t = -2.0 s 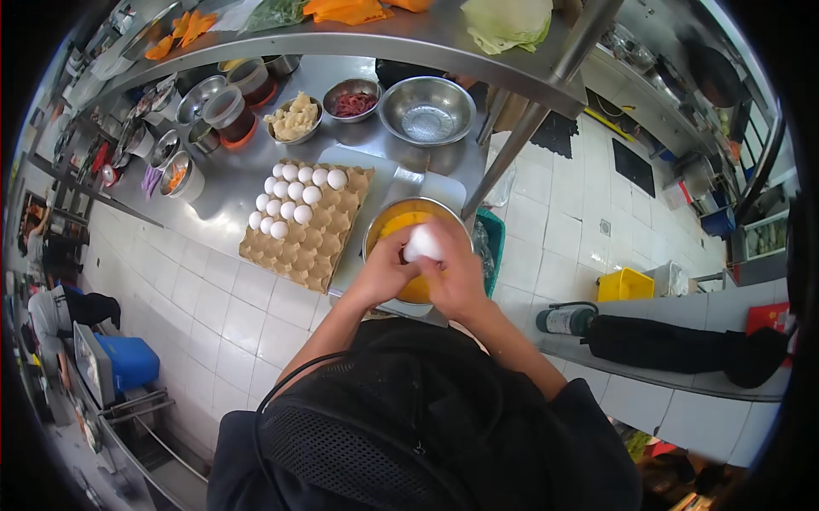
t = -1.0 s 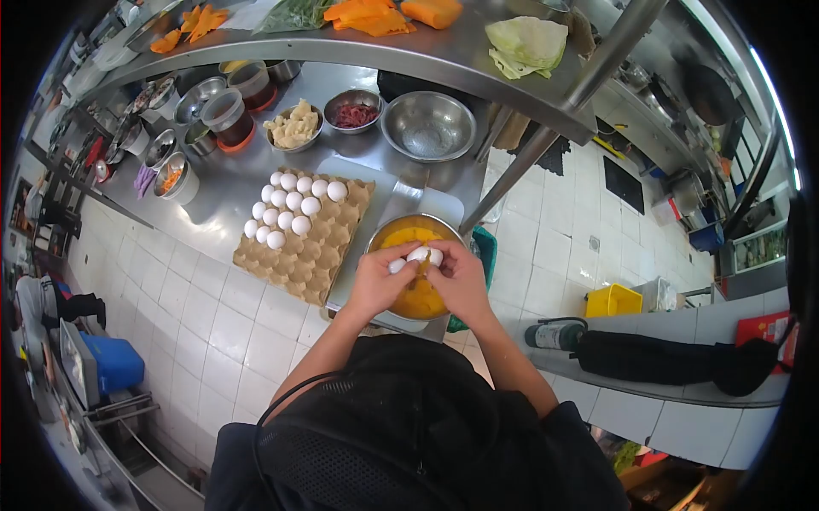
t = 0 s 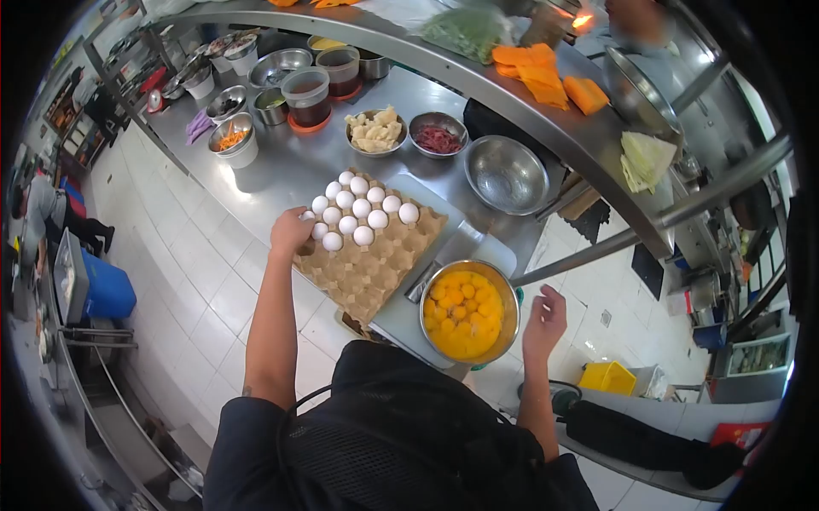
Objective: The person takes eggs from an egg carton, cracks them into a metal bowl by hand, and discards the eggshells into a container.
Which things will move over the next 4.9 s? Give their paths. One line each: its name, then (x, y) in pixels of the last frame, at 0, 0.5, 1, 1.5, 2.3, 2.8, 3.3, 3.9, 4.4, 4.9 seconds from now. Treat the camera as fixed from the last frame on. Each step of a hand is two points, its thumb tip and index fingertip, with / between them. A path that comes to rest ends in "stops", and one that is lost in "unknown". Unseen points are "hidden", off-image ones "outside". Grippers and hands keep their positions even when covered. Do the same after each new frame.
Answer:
white egg: hidden hidden (366, 270) (466, 316) (448, 305) (470, 311) (479, 301) (479, 323) (468, 319) (460, 307)
white egg: (308, 217) (300, 217) (389, 247) (495, 318) (481, 310) (509, 315) (542, 323) hidden hidden hidden
white egg: (408, 213) (407, 215) (490, 272) (509, 318) (494, 319) (506, 324) (533, 351) (509, 323) (492, 320) (484, 310)
left hand: (310, 216)/(303, 205) (305, 215)/(296, 208) (375, 254)/(384, 228) (484, 326)/(497, 302) (468, 311)/(476, 293) (487, 313)/(504, 294) (498, 304)/(497, 284) (492, 335)/(500, 305) (492, 325)/(495, 305) (476, 310)/(483, 297)
right hand: (533, 297)/(541, 285) (405, 224)/(406, 201) (477, 276)/(494, 255) (507, 327)/(529, 309) (476, 310)/(484, 295) (496, 314)/(506, 300) (538, 336)/(542, 329) (501, 328)/(516, 304) (510, 308)/(497, 308) (483, 318)/(488, 299)

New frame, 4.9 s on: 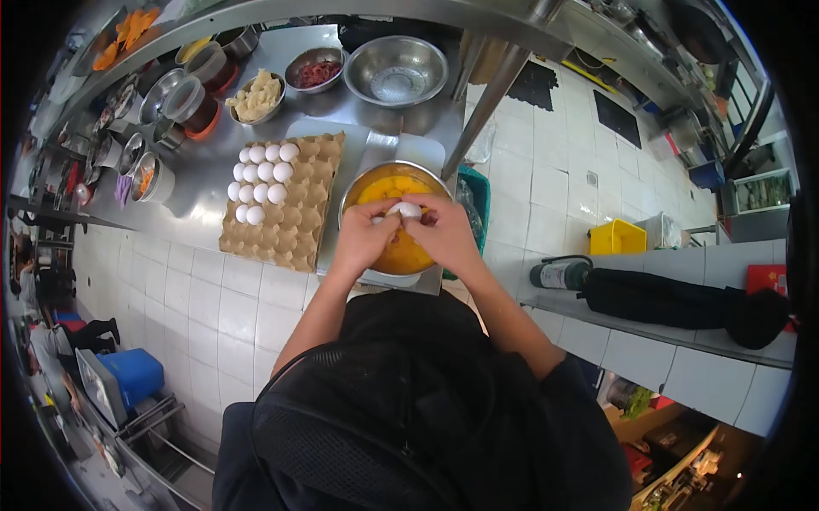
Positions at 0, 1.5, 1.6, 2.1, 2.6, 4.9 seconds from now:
white egg: (379, 218) hidden (220, 264) (217, 290) (293, 235) (397, 200)
white egg: (243, 213) (239, 217) (218, 236) (215, 263) (312, 207) hidden
white egg: (255, 215) (276, 194) (264, 194) (253, 209) (365, 157) (492, 226)
left hand: (396, 214)/(402, 197) (230, 222)/(223, 210) (202, 246)/(207, 228) (198, 277)/(204, 252) (303, 221)/(322, 183) (388, 190)/(404, 179)
right hand: (407, 219)/(406, 197) (256, 200)/(244, 189) (249, 208)/(231, 201) (239, 216)/(225, 209) (348, 177)/(367, 137) (484, 224)/(489, 208)

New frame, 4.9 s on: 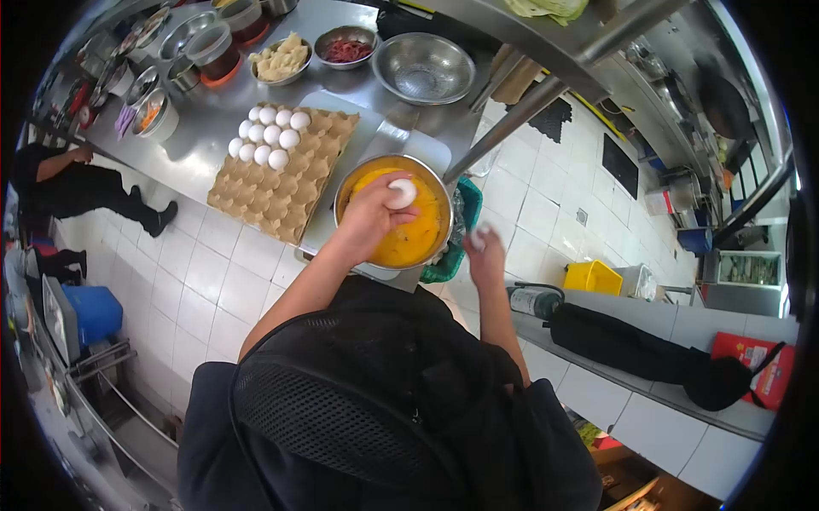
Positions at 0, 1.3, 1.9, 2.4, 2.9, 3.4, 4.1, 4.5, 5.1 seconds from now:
white egg: (399, 193) (375, 203) hidden hidden (219, 203) (227, 196) (387, 215) (370, 212) (370, 198)
white egg: (479, 239) (398, 196) (481, 203) hidden hidden hidden hidden hidden hidden
white egg: (278, 158) (278, 158) hidden hidden (214, 178) (224, 168) (397, 209) (389, 200) (396, 198)
white egg: (289, 138) (289, 138) (289, 138) (289, 138) (285, 140) (294, 131) (413, 205) (421, 222) (420, 210)
left hand: (393, 181)/(410, 174) (393, 204)/(407, 178) (285, 154)/(280, 128) (283, 162)/(277, 150) (209, 179)/(218, 164) (221, 173)/(231, 150) (408, 225)/(419, 193) (397, 214)/(396, 180) (373, 207)/(389, 180)
right hand: (472, 235)/(480, 221) (414, 187)/(415, 187) (476, 200)/(487, 186) (391, 155)/(395, 134) (275, 155)/(279, 126) (283, 134)/(287, 116) (413, 214)/(438, 183) (409, 198)/(410, 183) (399, 206)/(401, 182)

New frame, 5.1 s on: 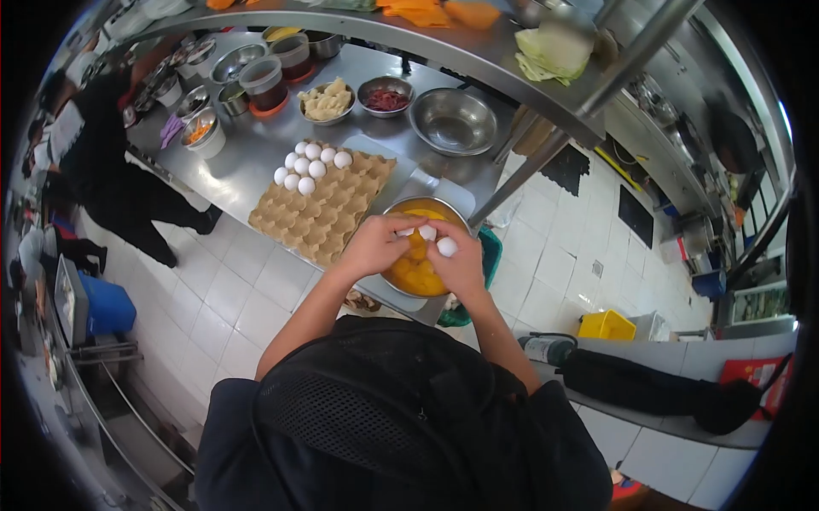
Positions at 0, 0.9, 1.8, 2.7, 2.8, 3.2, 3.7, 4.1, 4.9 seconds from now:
white egg: (404, 231) (404, 227) (411, 236) (406, 224) (418, 225) (349, 222) (282, 220) (243, 220) (395, 232)
white egg: (447, 247) (500, 281) (435, 231) (430, 223) (439, 221) (501, 244) hidden hidden hidden
white egg: (306, 185) (306, 185) (306, 185) (306, 185) (306, 185) (288, 188) (265, 193) (247, 197) (421, 226)
white egg: (343, 160) (343, 160) (343, 160) (343, 160) (343, 160) (343, 160) (343, 160) (342, 160) (528, 221)
left hand: (407, 240)/(421, 218) (403, 206)/(413, 203) (427, 240)/(430, 214) (418, 224)/(429, 198) (427, 225)/(436, 192) (328, 170)/(328, 150) (306, 182)/(300, 174) (234, 195)/(245, 184) (417, 237)/(427, 209)
right hand: (429, 240)/(432, 220) (502, 262)/(507, 258) (447, 221)/(445, 218) (432, 238)/(433, 207) (435, 233)/(440, 203) (498, 245)/(506, 229) (405, 184)/(413, 164) (338, 164)/(336, 149) (492, 221)/(521, 188)

